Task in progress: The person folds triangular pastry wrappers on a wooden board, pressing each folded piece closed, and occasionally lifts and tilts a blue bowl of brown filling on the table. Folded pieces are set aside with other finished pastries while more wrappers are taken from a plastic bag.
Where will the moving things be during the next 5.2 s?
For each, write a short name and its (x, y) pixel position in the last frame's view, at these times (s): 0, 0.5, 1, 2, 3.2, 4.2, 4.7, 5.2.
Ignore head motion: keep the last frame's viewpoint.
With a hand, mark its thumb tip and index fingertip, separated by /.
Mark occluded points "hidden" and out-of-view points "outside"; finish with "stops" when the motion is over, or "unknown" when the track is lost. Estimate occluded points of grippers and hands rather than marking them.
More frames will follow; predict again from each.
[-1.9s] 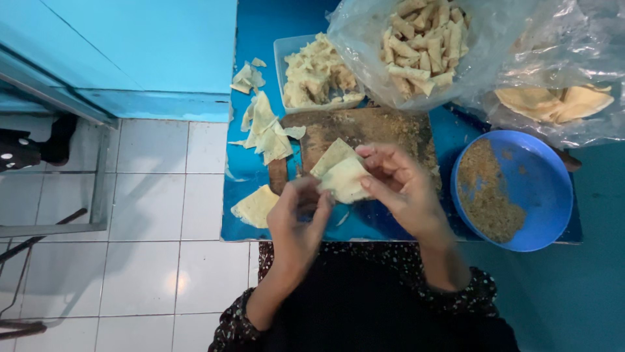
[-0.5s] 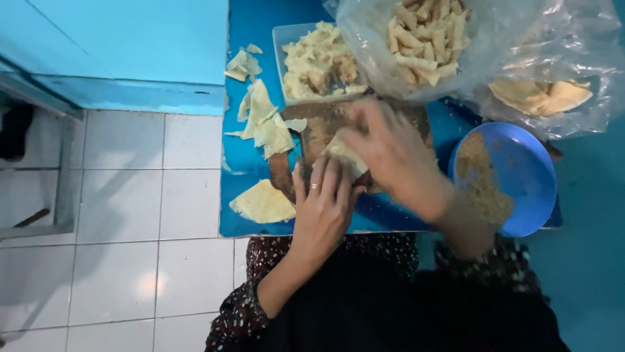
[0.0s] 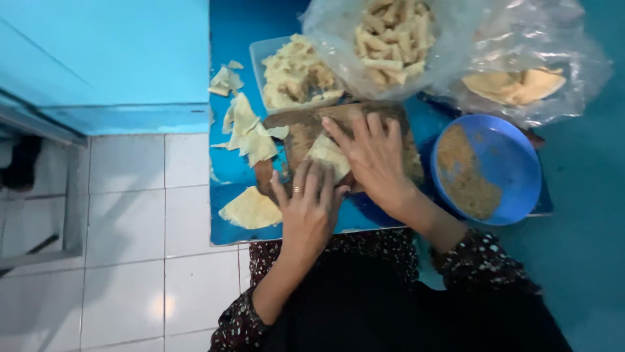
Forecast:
pale triangular pastry wrapper: (328, 156) (327, 162) (327, 162) (328, 161) (316, 155) (314, 152) (307, 149) (315, 126)
left hand: (344, 189)/(328, 167) (323, 189)/(315, 174) (309, 187)/(296, 179) (323, 177)/(320, 166) (309, 174)/(307, 165) (312, 174)/(311, 165) (306, 182)/(290, 164) (309, 173)/(300, 172)
right hand: (340, 155)/(323, 115) (455, 170)/(456, 149) (455, 172)/(472, 158) (360, 172)/(355, 163) (328, 164)/(325, 157) (326, 164)/(326, 155) (307, 133)/(317, 123) (327, 131)/(334, 116)

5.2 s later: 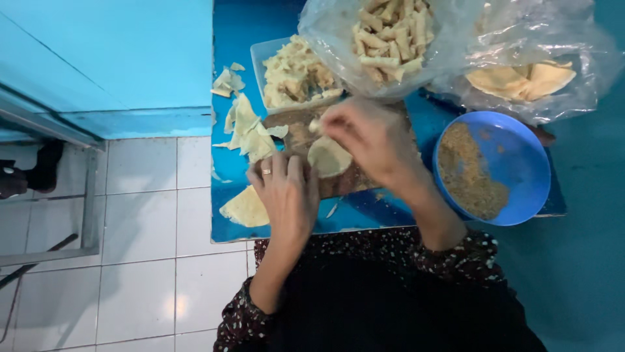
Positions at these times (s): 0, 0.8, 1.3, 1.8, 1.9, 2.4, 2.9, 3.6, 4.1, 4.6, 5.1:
pale triangular pastry wrapper: (329, 156) (361, 165) (339, 174) (334, 170) (337, 172) (329, 169) (325, 165) (323, 166) (327, 172) (327, 169) (322, 173)
left hand: (312, 167)/(304, 167) (330, 170)/(330, 163) (307, 187)/(305, 170) (309, 189)/(307, 178) (309, 190)/(310, 177) (321, 189)/(319, 176) (323, 193)/(321, 180) (319, 181)/(311, 178) (315, 194)/(316, 183) (322, 190)/(316, 182) (291, 196)/(291, 177)
right hand: (326, 129)/(331, 116) (470, 204)/(462, 177) (414, 170)/(418, 154) (339, 182)/(337, 165) (356, 181)/(357, 166) (344, 189)/(351, 172) (341, 185)/(346, 173) (330, 179)/(332, 171) (338, 188)/(339, 179) (335, 187)/(337, 181) (330, 172)/(332, 163)

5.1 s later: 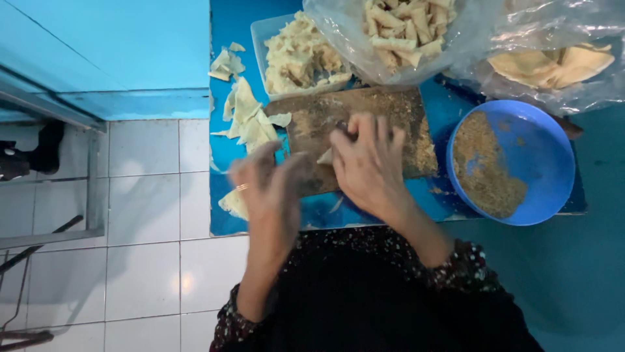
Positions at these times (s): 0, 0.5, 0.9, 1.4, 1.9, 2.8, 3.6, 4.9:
pale triangular pastry wrapper: (233, 203) (263, 202) (255, 198) (312, 174) (317, 174) (283, 171) (208, 180) (321, 164)
small torn pastry piece: hidden hidden hidden hidden hidden hidden (352, 128) (323, 150)
left hand: (294, 181)/(294, 160) (255, 198)/(245, 191) (250, 194)/(232, 175) (283, 177)/(279, 155) (298, 176)/(313, 168) (247, 181)/(264, 168) (171, 198)/(192, 181) (314, 195)/(315, 170)
right hand: (336, 156)/(338, 145) (332, 156)/(338, 145) (423, 37)/outside (321, 173)/(316, 166) (331, 189)/(328, 180) (351, 168)/(346, 159) (361, 128)/(376, 112) (334, 174)/(332, 134)

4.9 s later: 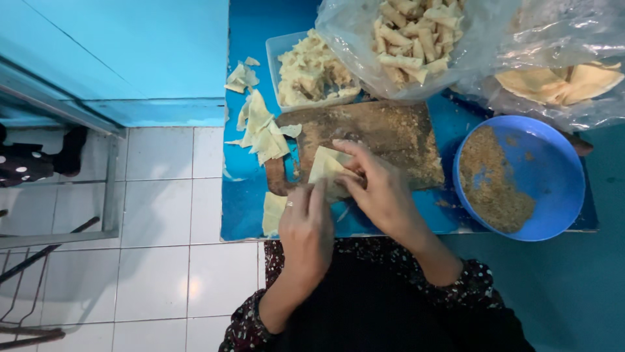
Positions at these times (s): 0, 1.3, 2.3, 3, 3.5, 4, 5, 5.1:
pale triangular pastry wrapper: (329, 170) (344, 171) (339, 176) (340, 173) (341, 172) stops
small torn pastry piece: (332, 157) (345, 155) stops
left hand: (322, 199)/(324, 176) (337, 197)/(338, 174) (318, 188)/(322, 176) (318, 190)/(311, 187) (323, 189)/(318, 182) (334, 187)/(329, 178) (325, 205)/(331, 183) (324, 206)/(330, 183)
right hand: (342, 180)/(341, 143) (358, 137)/(334, 125) (485, 171)/(495, 144) (375, 180)/(388, 166) (364, 179)/(377, 148) (361, 180)/(374, 149) (357, 188)/(356, 173) (355, 186)/(358, 172)

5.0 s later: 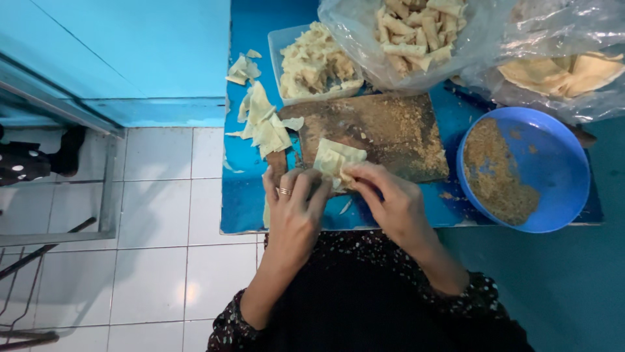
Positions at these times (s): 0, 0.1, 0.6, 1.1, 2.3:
pale triangular pastry wrapper: (337, 164) (337, 164) (328, 158) (333, 160) (326, 156)
left hand: (322, 199)/(328, 178) (322, 200)/(327, 178) (324, 175)/(318, 170) (320, 169)/(317, 160) (321, 173)/(308, 163)
right hand: (353, 183)/(351, 168) (351, 181)/(354, 167) (341, 168)/(338, 142) (340, 165)/(341, 157) (330, 151)/(335, 142)

